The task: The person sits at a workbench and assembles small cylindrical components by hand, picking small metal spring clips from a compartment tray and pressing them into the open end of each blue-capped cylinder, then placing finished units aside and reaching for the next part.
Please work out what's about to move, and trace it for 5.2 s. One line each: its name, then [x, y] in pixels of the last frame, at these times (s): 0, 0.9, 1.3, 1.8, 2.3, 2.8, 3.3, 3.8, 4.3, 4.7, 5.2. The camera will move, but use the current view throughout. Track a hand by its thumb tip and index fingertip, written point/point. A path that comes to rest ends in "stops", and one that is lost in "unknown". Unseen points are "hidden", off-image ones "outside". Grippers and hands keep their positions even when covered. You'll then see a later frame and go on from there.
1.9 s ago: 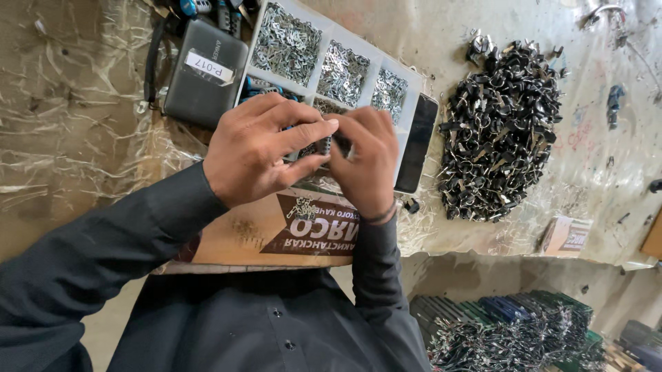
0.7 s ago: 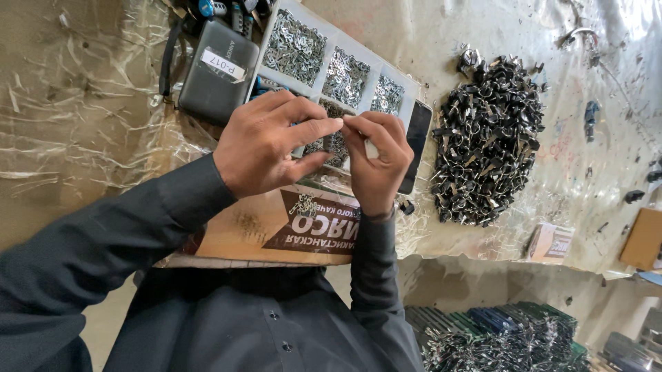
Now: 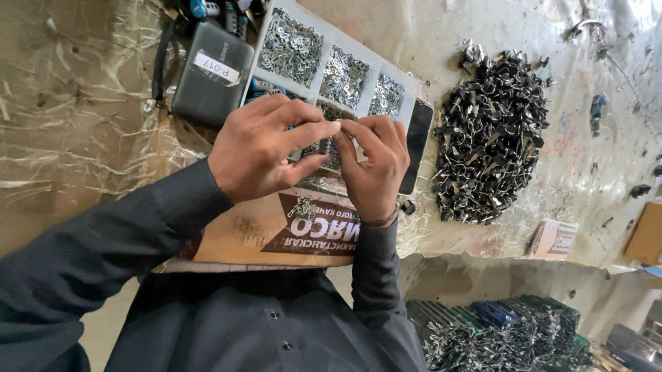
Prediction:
blue-capped metal lock cylinder: [325, 144] [325, 146] [325, 149] [326, 142] [324, 144] [324, 146] [325, 190] [326, 234] [285, 234] [266, 273] [300, 270]
left hand: [318, 157]/[333, 127] [321, 155]/[333, 129] [321, 155]/[333, 130] [320, 154]/[333, 125] [320, 154]/[331, 127] [314, 152]/[333, 128] [323, 172]/[326, 138] [322, 242]/[340, 221] [270, 269]/[285, 224] [273, 291]/[265, 256] [302, 282]/[297, 251]
right hand: [337, 134]/[342, 123] [338, 144]/[339, 136] [336, 145]/[340, 139] [345, 143]/[348, 138] [340, 151]/[359, 136] [332, 146]/[354, 131] [351, 183]/[356, 173] [328, 237]/[333, 204] [285, 284]/[299, 275] [260, 287]/[291, 239] [273, 286]/[300, 257]

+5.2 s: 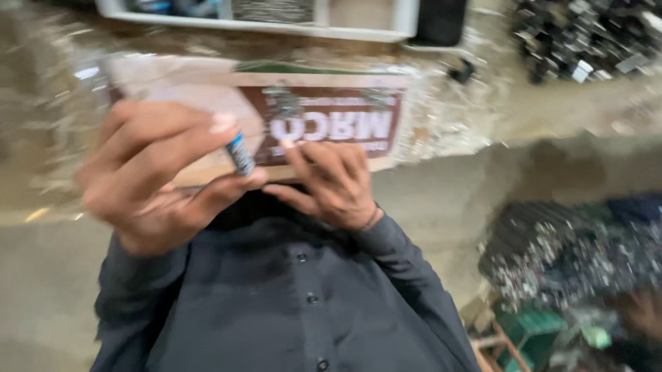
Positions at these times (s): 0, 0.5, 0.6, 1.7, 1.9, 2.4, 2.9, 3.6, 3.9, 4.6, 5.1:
blue-capped metal lock cylinder: [240, 154] [231, 161] [262, 165] [315, 182] [317, 180] [279, 181] [59, 189] [294, 174] [299, 172] [320, 179] [329, 178]
left hand: [257, 171]/[216, 124] [260, 177]/[223, 129] [282, 186]/[255, 139] [314, 203]/[316, 158] [313, 199]/[319, 154] [279, 204]/[265, 157] [114, 198]/[25, 163] [294, 192]/[286, 147] [304, 193]/[286, 151] [322, 197]/[312, 158] [331, 195]/[323, 157]
right hand: [272, 187]/[288, 147] [294, 190]/[287, 178] [313, 202]/[313, 197] [325, 180]/[335, 174] [329, 176]/[339, 169] [300, 168]/[311, 151] [186, 179]/[177, 108] [314, 170]/[317, 163] [314, 164]/[324, 159] [353, 156]/[376, 136] [341, 184]/[358, 160]

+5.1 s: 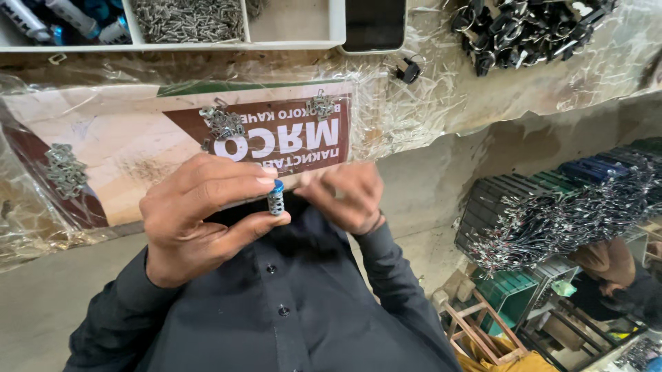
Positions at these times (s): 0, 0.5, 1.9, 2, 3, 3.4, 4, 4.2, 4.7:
blue-capped metal lock cylinder: [276, 197] [276, 202] [2, 213] outside [30, 196] [64, 193] [207, 211] [215, 209] [227, 222]
left hand: [282, 212]/[265, 178] [282, 217]/[263, 185] [57, 233]/outside outside [65, 210]/outside [100, 208]/[15, 182] [218, 227]/[186, 196] [226, 223]/[194, 191] [233, 230]/[208, 207]
right hand: [300, 193]/[312, 169] [296, 189]/[304, 184] [143, 210]/[109, 158] [119, 214]/[85, 144] [188, 211]/[150, 205] [166, 179]/[155, 167] [255, 208]/[245, 204] [243, 207]/[239, 201] [254, 229]/[253, 205]

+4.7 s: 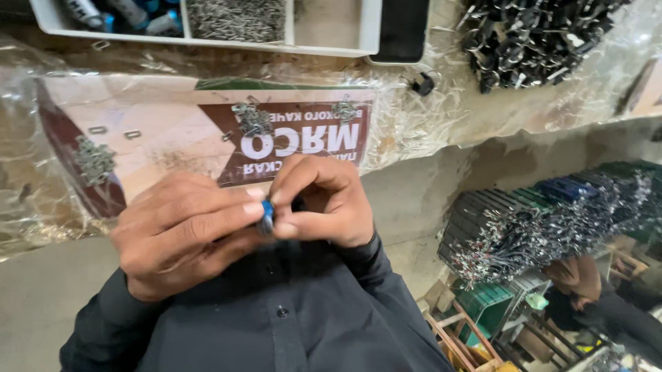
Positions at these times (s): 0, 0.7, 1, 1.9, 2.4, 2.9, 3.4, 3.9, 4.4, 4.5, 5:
blue-capped metal lock cylinder: [266, 216] [165, 204] [240, 204] [281, 201] [291, 211] [299, 202] [299, 208] [299, 212] [306, 201] [306, 200] [308, 190]
left hand: [268, 225]/[253, 200] [192, 220]/[135, 184] [247, 221]/[220, 188] [276, 214]/[274, 186] [290, 226]/[285, 192] [299, 216]/[295, 183] [300, 223]/[294, 189] [300, 224]/[295, 193] [305, 218]/[298, 183] [307, 218]/[299, 182] [303, 204]/[303, 176]
right hand: [283, 226]/[285, 202] [239, 217]/[214, 218] [281, 217]/[286, 215] [288, 205]/[293, 205] [315, 174]/[339, 147] [305, 188]/[323, 159] [304, 187]/[318, 174] [316, 213]/[322, 203] [317, 213]/[325, 209] [316, 209]/[322, 203] [323, 194]/[340, 179]

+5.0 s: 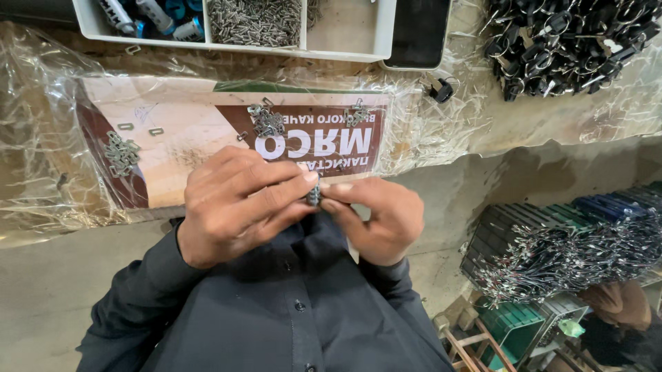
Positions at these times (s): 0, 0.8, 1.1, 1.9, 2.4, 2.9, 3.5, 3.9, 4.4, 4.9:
blue-capped metal lock cylinder: [313, 193] [327, 184] [314, 176] [308, 170] [305, 156] [292, 159] [290, 163] [276, 178] [287, 163] [292, 158]
black-headed keys on a ring: [440, 91] [440, 91] [440, 91] [439, 110] [434, 106] stops
left hand: [308, 207]/[307, 179] [314, 195]/[327, 173] [305, 187]/[312, 161] [299, 178]/[309, 157] [298, 167]/[306, 145] [285, 169]/[293, 144] [282, 173]/[289, 151] [273, 188]/[272, 165] [275, 174]/[286, 149] [280, 168]/[281, 147]
right hand: [329, 198]/[346, 183] [373, 157]/[386, 146] [432, 108]/[459, 89] [427, 107]/[440, 101] outside/[519, 305] unknown

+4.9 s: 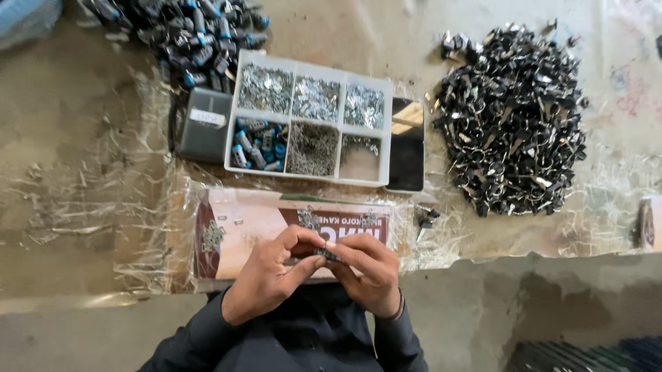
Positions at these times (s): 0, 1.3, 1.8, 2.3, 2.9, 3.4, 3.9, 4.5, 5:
blue-capped metal lock cylinder: [326, 253] [330, 278] [330, 274] [329, 268] [329, 270] [331, 272] [333, 270] [334, 256] [303, 171]
left hand: [317, 259]/[319, 245] [315, 288]/[316, 274] [317, 284]/[315, 270] [306, 279]/[306, 265] [312, 280]/[318, 259] [317, 276]/[317, 262] [321, 277]/[320, 265] [322, 273]/[337, 237] [303, 196]/[304, 159]
right hand: [329, 262]/[331, 246] [325, 282]/[331, 265] [324, 277]/[331, 262] [332, 275]/[330, 266] [329, 280]/[330, 267] [327, 280]/[333, 265] [339, 284]/[348, 258] [348, 254]/[353, 238] [330, 165]/[331, 152]

